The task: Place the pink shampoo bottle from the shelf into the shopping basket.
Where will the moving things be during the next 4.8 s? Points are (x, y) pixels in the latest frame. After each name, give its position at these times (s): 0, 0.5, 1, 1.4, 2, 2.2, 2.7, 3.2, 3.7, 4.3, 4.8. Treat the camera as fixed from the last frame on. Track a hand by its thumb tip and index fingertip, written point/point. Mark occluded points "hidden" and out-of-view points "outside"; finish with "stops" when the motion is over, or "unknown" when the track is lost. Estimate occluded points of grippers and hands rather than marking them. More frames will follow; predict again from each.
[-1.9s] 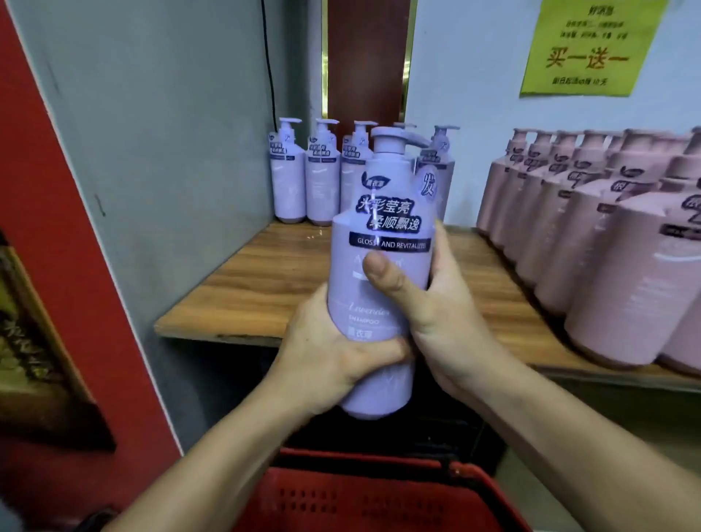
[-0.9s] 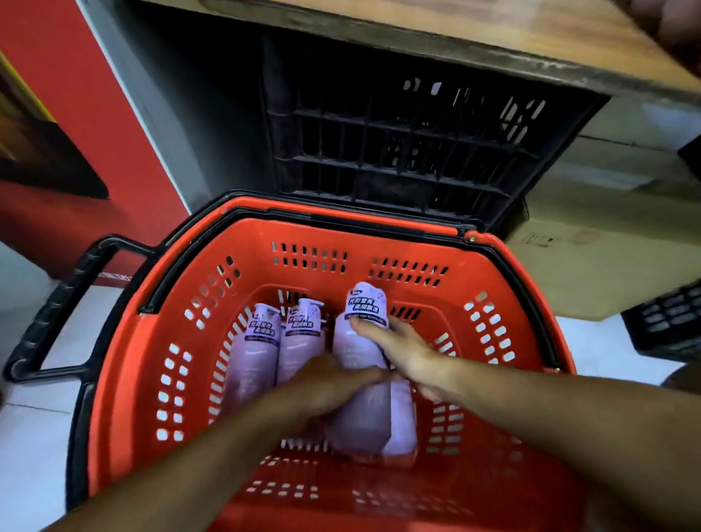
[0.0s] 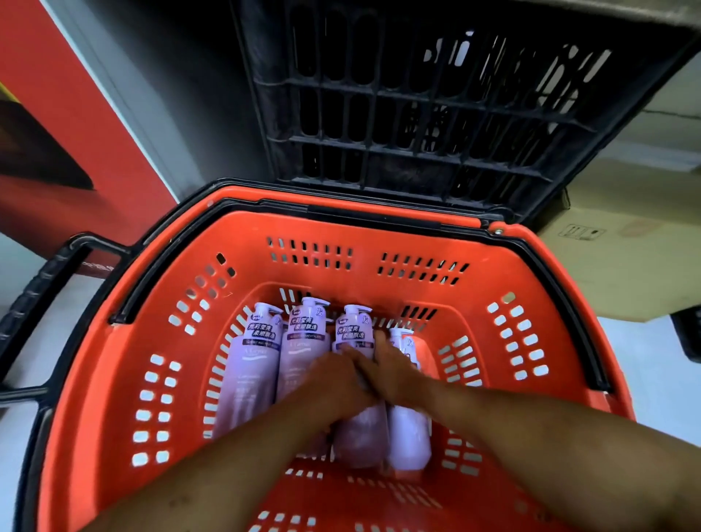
purple shampoo bottle: outside outside outside outside outside outside hidden hidden (339, 347) (413, 402) (403, 399)
left hand: (380, 383)/(375, 357) (371, 329)/(344, 340) outside outside outside outside outside (430, 189)/(339, 2) (365, 418)/(349, 326) (373, 440)/(365, 386) (347, 422)/(342, 410)
right hand: (343, 345)/(360, 344) (374, 352)/(403, 338) outside outside outside outside unknown

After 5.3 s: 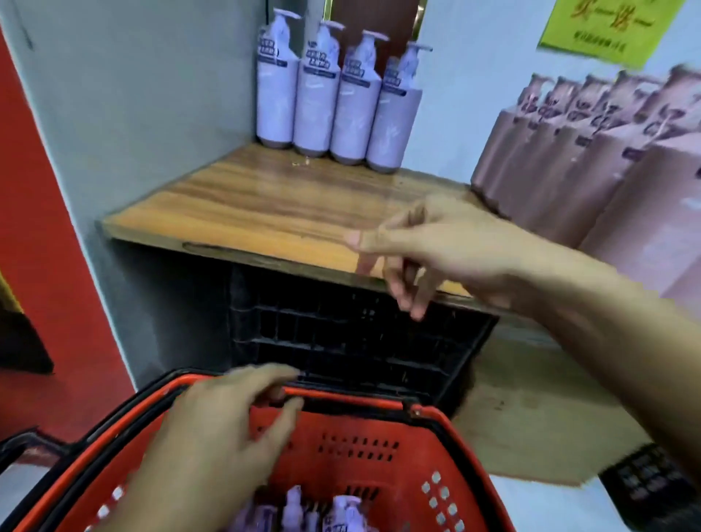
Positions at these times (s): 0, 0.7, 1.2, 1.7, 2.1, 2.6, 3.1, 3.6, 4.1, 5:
purple shampoo bottle: (394, 114) (394, 114) (396, 117) (367, 128) (290, 197) (216, 516) outside outside outside hidden
left hand: (302, 416)/(309, 386) (339, 196)/(323, 194) (337, 196)/(321, 193) (384, 200)/(364, 133) (311, 335)/(274, 168) outside/(212, 472) outside outside outside (336, 195)/(327, 195)
right hand: (343, 245)/(363, 278) (374, 134)/(410, 133) (374, 127)/(402, 124) (331, 159)/(365, 143) (220, 257)/(271, 183) (171, 525)/(239, 423) outside/(169, 521) outside/(186, 511) (137, 531)/(192, 497) (369, 145)/(378, 151)

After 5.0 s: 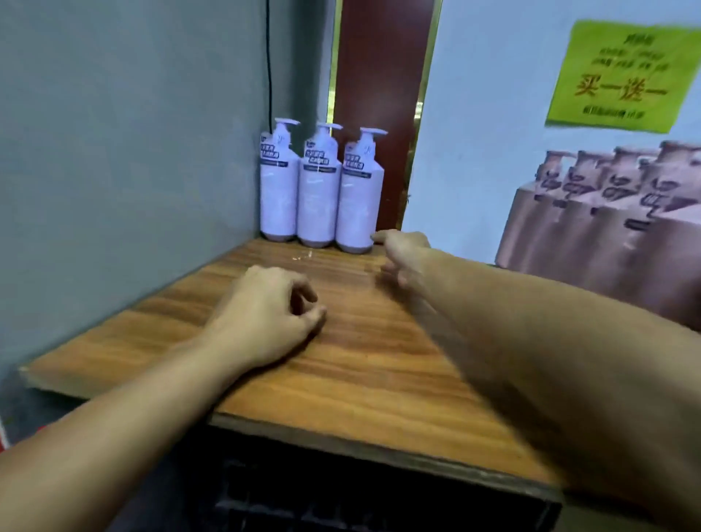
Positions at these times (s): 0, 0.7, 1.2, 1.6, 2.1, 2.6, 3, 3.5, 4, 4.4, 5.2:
purple shampoo bottle: (359, 195) (358, 198) (348, 210) (177, 401) outside outside outside outside stops
left hand: (326, 303)/(317, 301) (320, 303)/(310, 285) (366, 327)/(316, 218) outside/(187, 297) outside outside outside outside (299, 316)/(290, 321) (293, 300)/(285, 297) (295, 302)/(283, 295)
right hand: (372, 235)/(383, 240) (334, 204)/(366, 194) (310, 240)/(353, 222) (133, 489)/(225, 358) outside outside outside outside (331, 260)/(331, 269) (317, 209)/(354, 208) (295, 202)/(338, 201)

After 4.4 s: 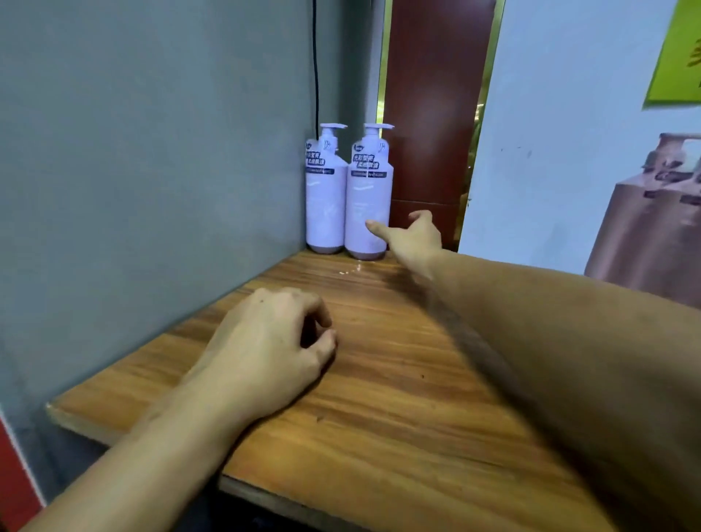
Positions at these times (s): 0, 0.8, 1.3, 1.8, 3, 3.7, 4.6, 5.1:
purple shampoo bottle: (368, 196) (374, 201) (401, 222) outside outside outside stops
left hand: (338, 328)/(330, 323) (341, 331)/(328, 321) (404, 436)/(291, 197) unknown
right hand: (366, 219)/(407, 217) (342, 212)/(389, 209) (328, 258)/(389, 242) unknown

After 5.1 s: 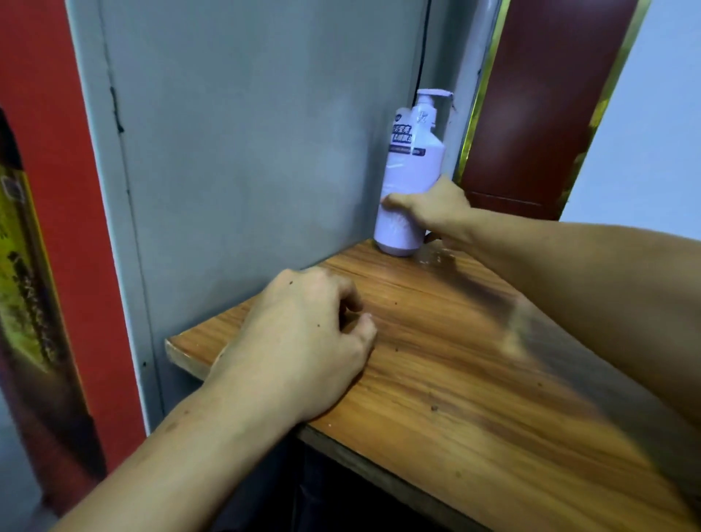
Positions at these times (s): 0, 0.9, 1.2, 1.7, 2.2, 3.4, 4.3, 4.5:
purple shampoo bottle: (409, 179) hidden outside outside outside hidden hidden hidden

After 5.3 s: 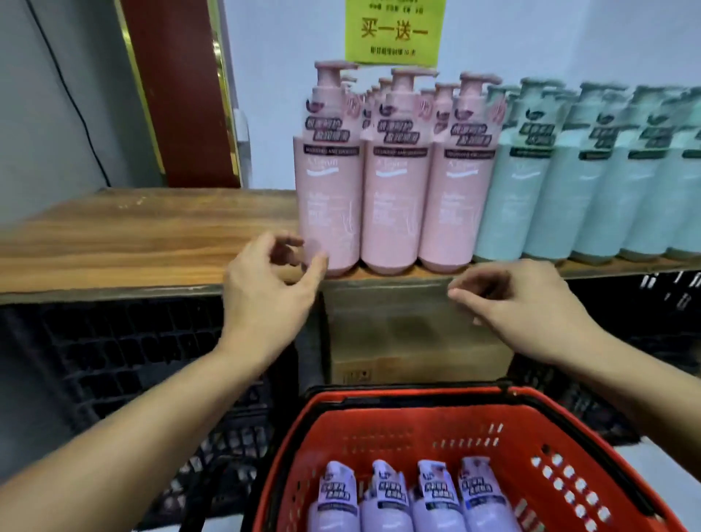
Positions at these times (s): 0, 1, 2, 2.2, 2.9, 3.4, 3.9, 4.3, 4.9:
pink shampoo bottle: (329, 181) (358, 277) outside outside (342, 450) stops
pink shampoo bottle: (395, 183) (395, 183) (395, 183) (395, 183) (395, 183) (395, 181) (389, 182) (411, 287) outside
left hand: (326, 253)/(305, 243) (410, 306)/(348, 257) outside/(318, 467) outside/(318, 474) (381, 435)/(365, 395) (429, 236)/(359, 165) (424, 258)/(372, 217) (467, 389)/(402, 325) outside/(384, 448)
right hand: (445, 295)/(449, 300) (313, 219)/(343, 176) (308, 478)/(330, 452) (310, 484)/(329, 451) (391, 126)/(431, 63) (368, 152)/(403, 64) (358, 156)/(398, 44) (380, 263)/(420, 203) (384, 476)/(391, 456)

